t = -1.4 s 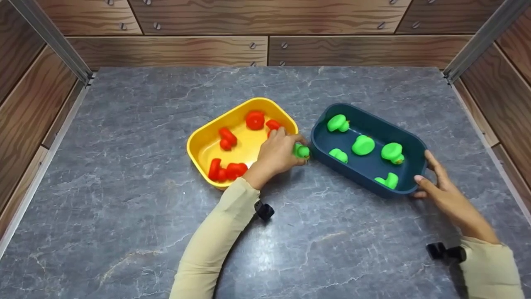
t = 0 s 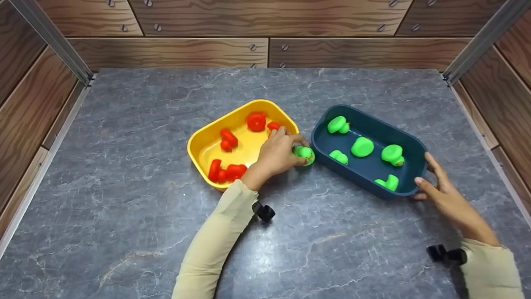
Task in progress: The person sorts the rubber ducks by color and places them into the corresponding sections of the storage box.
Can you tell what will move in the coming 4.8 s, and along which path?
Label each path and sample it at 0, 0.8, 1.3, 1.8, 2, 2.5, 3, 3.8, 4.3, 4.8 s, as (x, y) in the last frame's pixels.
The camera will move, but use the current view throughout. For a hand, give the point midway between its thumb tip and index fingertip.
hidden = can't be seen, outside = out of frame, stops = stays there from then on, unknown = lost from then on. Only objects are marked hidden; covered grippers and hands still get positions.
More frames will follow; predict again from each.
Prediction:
green rubber duck: (304, 154) (311, 155) (321, 152) (331, 145) (335, 143) (347, 143) (360, 147) (369, 148) stops
left hand: (313, 159) (321, 159) (330, 154) (339, 147) (342, 145) (352, 146) (365, 150) (371, 152) (373, 153) (373, 156)

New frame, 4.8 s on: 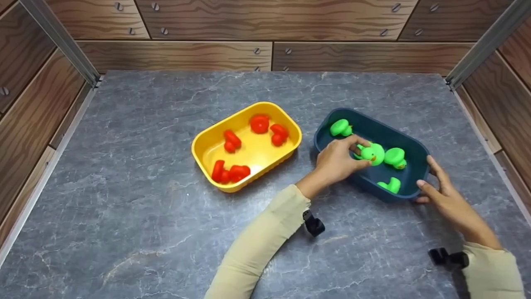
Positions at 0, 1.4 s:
green rubber duck: (373, 154) (366, 167)
left hand: (375, 159) (358, 154)

